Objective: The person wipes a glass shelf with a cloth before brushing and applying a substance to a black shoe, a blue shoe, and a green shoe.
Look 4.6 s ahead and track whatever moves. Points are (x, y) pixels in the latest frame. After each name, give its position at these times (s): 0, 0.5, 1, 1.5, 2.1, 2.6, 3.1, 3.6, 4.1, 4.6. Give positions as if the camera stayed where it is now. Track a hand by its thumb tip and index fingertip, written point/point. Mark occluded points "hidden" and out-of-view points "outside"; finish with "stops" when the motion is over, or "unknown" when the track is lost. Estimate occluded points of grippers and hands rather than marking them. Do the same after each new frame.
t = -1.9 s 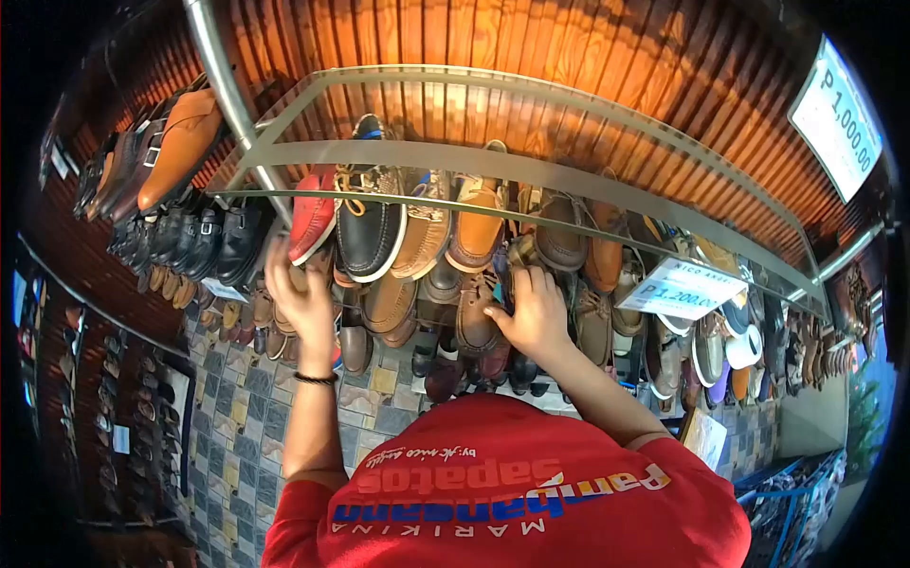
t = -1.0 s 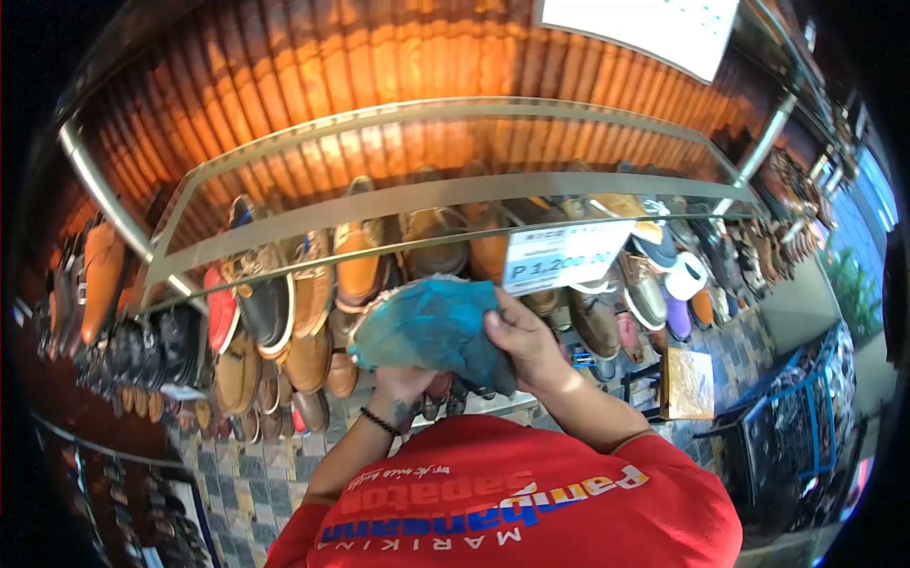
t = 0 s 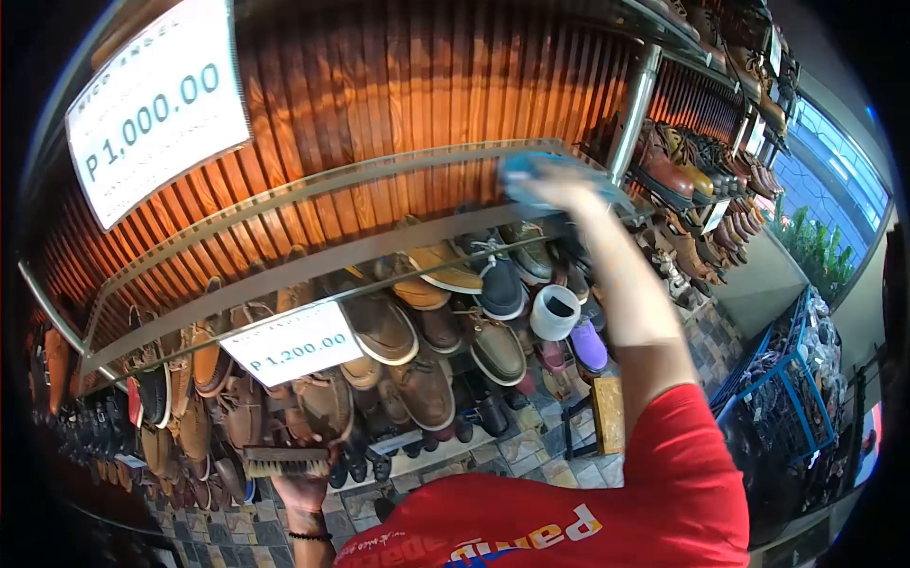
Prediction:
blue cleaning cloth: (537, 180) (606, 187) (548, 144) (538, 146) (558, 158) (361, 265) (190, 253) (511, 188) (88, 396) (135, 278)
wooden shoe brush: (286, 461) (269, 485) (279, 517) (282, 484) (263, 485) (287, 470) (219, 464) (184, 486) (188, 488) (183, 513)
left hand: (268, 447)/(284, 430) (247, 481)/(271, 460) (251, 519)/(266, 502) (252, 483)/(268, 466) (239, 487)/(257, 469) (252, 464)/(278, 443) (189, 457)/(219, 443) (165, 480)/(182, 468) (168, 484)/(187, 474) (167, 511)/(182, 499)
right hand: (504, 188)/(533, 169) (590, 190)/(600, 176) (541, 141)/(536, 143) (519, 152)/(514, 144) (535, 153)/(550, 147) (381, 286)/(352, 244) (175, 271)/(190, 251) (467, 182)/(499, 183) (88, 404)/(79, 378) (124, 289)/(134, 261)

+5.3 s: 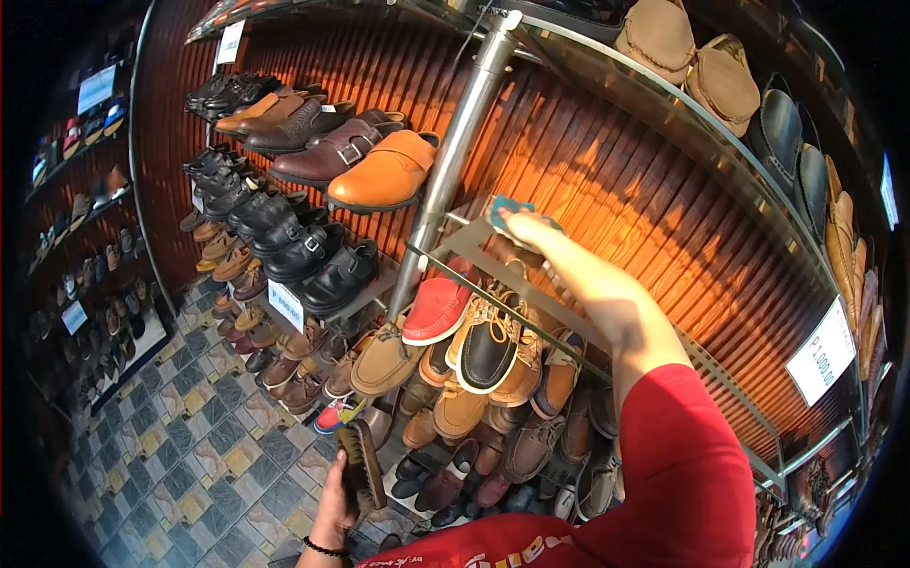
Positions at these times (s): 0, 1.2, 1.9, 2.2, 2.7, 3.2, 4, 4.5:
blue cleaning cloth: (512, 220) (756, 448) (776, 475) (717, 431) (778, 453) (773, 474) (471, 229) (763, 451)
wooden shoe brush: (361, 464) (496, 456) (571, 490) (640, 503) (617, 516) (564, 502) (373, 518) (405, 475)
left hand: (338, 450)/(369, 453) (489, 433)/(503, 438) (583, 463)/(591, 468) (639, 486)/(644, 494) (618, 500)/(620, 509) (560, 485)/(565, 486) (351, 509)/(376, 505) (385, 461)/(405, 462)
right hand: (498, 214)/(509, 213) (750, 444)/(749, 444) (773, 464)/(775, 467) (717, 454)/(710, 412) (778, 453)/(781, 442) (771, 475)/(779, 465) (465, 231)/(473, 211) (758, 437)/(755, 437)

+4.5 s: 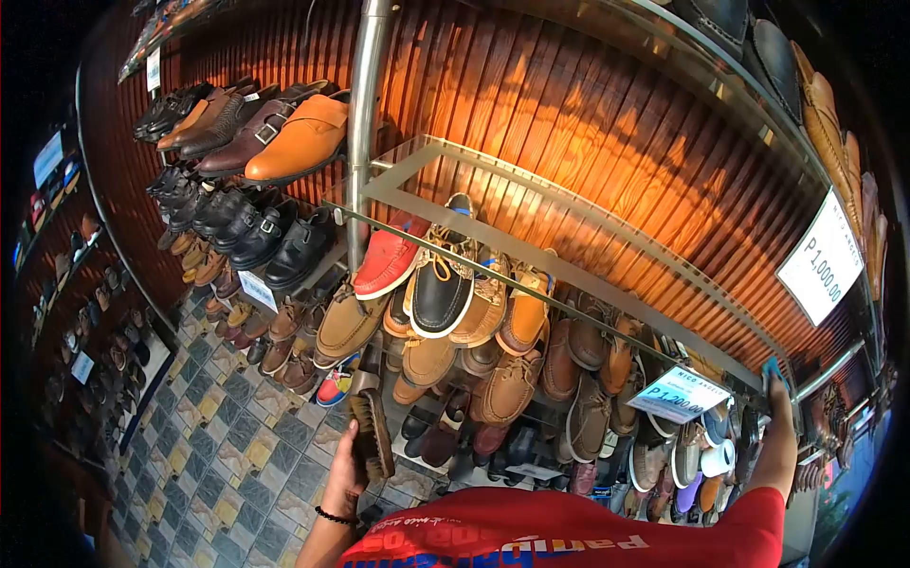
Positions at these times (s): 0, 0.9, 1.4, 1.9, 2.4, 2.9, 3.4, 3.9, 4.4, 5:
blue cleaning cloth: (772, 375) (685, 356) (745, 376) (794, 396) (741, 350) (791, 393) (764, 366) (504, 184) (426, 253) (787, 396)
wooden shoe brush: (373, 433) (450, 445) (568, 462) (642, 462) (675, 470) (651, 463) (581, 445) (377, 474) (418, 462) (646, 451)
left hand: (349, 421)/(374, 420) (432, 431)/(451, 430) (561, 446)/(570, 440) (643, 452)/(645, 440) (679, 462)/(677, 448) (650, 456)/(650, 447) (571, 436)/(582, 425) (353, 476)/(382, 452) (390, 464)/(425, 433) (648, 440)/(647, 438)
right hand: (765, 359)/(762, 359) (691, 382)/(695, 340) (744, 382)/(744, 359) (794, 392)/(799, 390) (748, 368)/(737, 333) (790, 393)/(793, 375) (764, 364)/(766, 345) (489, 182)/(494, 161) (430, 289)/(397, 228) (786, 396)/(788, 386)

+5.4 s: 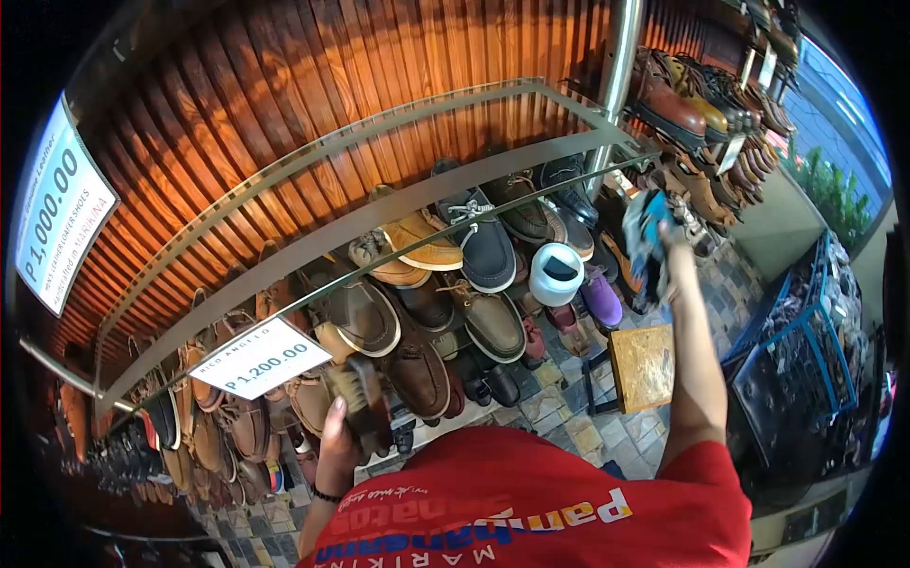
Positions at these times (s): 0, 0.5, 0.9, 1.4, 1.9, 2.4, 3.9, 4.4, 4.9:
blue cleaning cloth: (647, 241) (453, 340) (497, 397) (448, 359) (447, 363) stops
wooden shoe brush: (361, 403) (380, 430) (374, 440) (400, 424) (438, 386) (568, 341) (600, 263) stops
white plastic container: (556, 274) (556, 274) (556, 274) (556, 274) (556, 274) (556, 274) (556, 274) (552, 269) (589, 356)
left hand: (334, 395)/(372, 379) (353, 425)/(374, 401) (348, 437)/(366, 418) (379, 414)/(398, 402) (434, 391)/(433, 371) (462, 375)/(464, 370) (478, 371)/(487, 377) (482, 380)/(488, 381) (471, 394)/(479, 396)
right hand: (662, 217)/(654, 219) (474, 341)/(464, 321) (491, 393)/(489, 377) (447, 376)/(441, 352) (488, 399)/(461, 377) (599, 333)/(563, 328) (612, 290)/(628, 281) (544, 291)/(582, 235) (588, 365)/(634, 317)

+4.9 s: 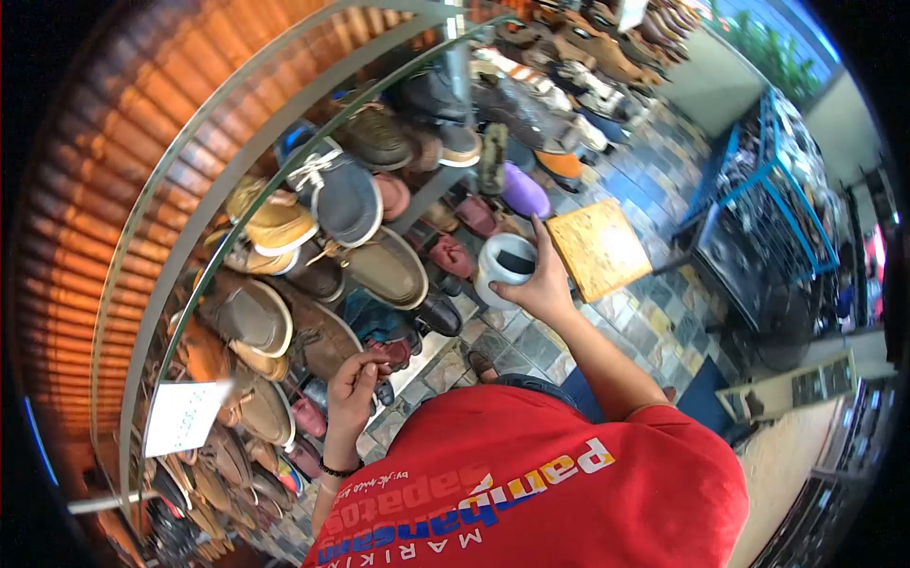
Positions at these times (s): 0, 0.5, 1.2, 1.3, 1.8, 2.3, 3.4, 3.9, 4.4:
wooden shoe brush: (492, 159) (492, 159) (492, 159) (492, 159) (492, 161) (537, 177) (546, 115) (533, 129) (489, 191)
white plastic container: (506, 268) (594, 269) (602, 258) stops
black leather shoe: (427, 92) (427, 92) (427, 92) (427, 92) (428, 113) (488, 105) (488, 283) (448, 289) (449, 298)
left hand: (370, 366)/(383, 362) (436, 318)/(444, 319) (513, 218)/(510, 225) (498, 172)/(494, 179) (445, 84)/(426, 48) (494, 87)/(454, 57) (500, 307)/(494, 288) (503, 266)/(481, 249) (493, 272)/(477, 264)
right hand: (501, 285)/(542, 215) (586, 279)/(612, 245) (588, 248)/(604, 219) (578, 247)/(584, 224) (508, 160)/(486, 183) (553, 164)/(533, 183) (572, 151)/(538, 164) (552, 177)/(544, 123) (543, 229)/(534, 197)

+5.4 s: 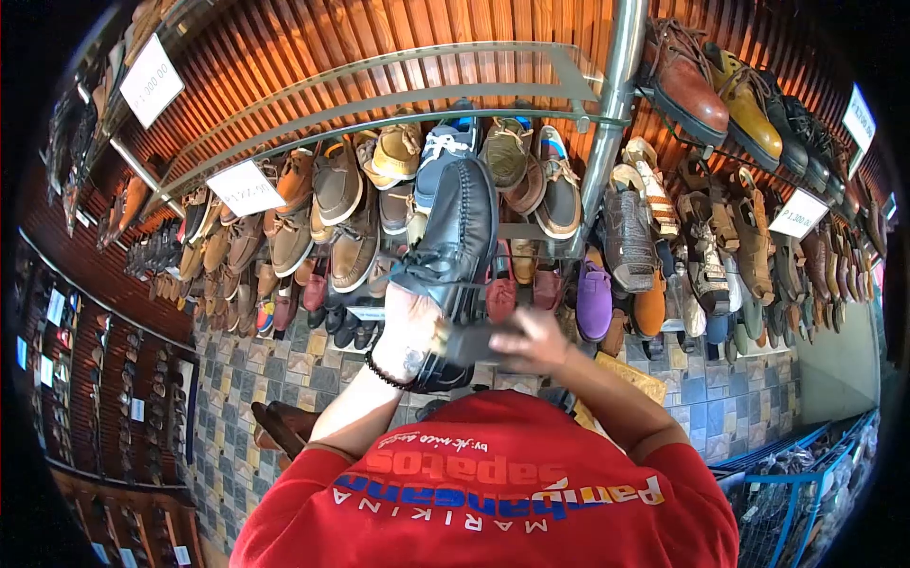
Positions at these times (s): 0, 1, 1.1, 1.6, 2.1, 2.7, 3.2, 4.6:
wooden shoe brush: (472, 342) (407, 371) (414, 368) (510, 254) (408, 339) (459, 279) (547, 227) (499, 262)
black leather shoe: (449, 256) (439, 295) (433, 299) (405, 321) (414, 326) (410, 320) (458, 232) (372, 295)
left hand: (408, 252)/(435, 241) (486, 320)/(502, 291) (485, 319)/(501, 295) (475, 310)/(479, 289) (479, 329)/(487, 324) (472, 320)/(472, 308) (439, 299)/(455, 279) (341, 273)/(364, 245)
right hand: (498, 343)/(492, 310) (487, 330)/(476, 293) (482, 339)/(461, 306) (526, 274)/(528, 232) (445, 354)/(415, 320) (485, 314)/(477, 274) (554, 247)/(565, 212) (497, 294)/(522, 252)

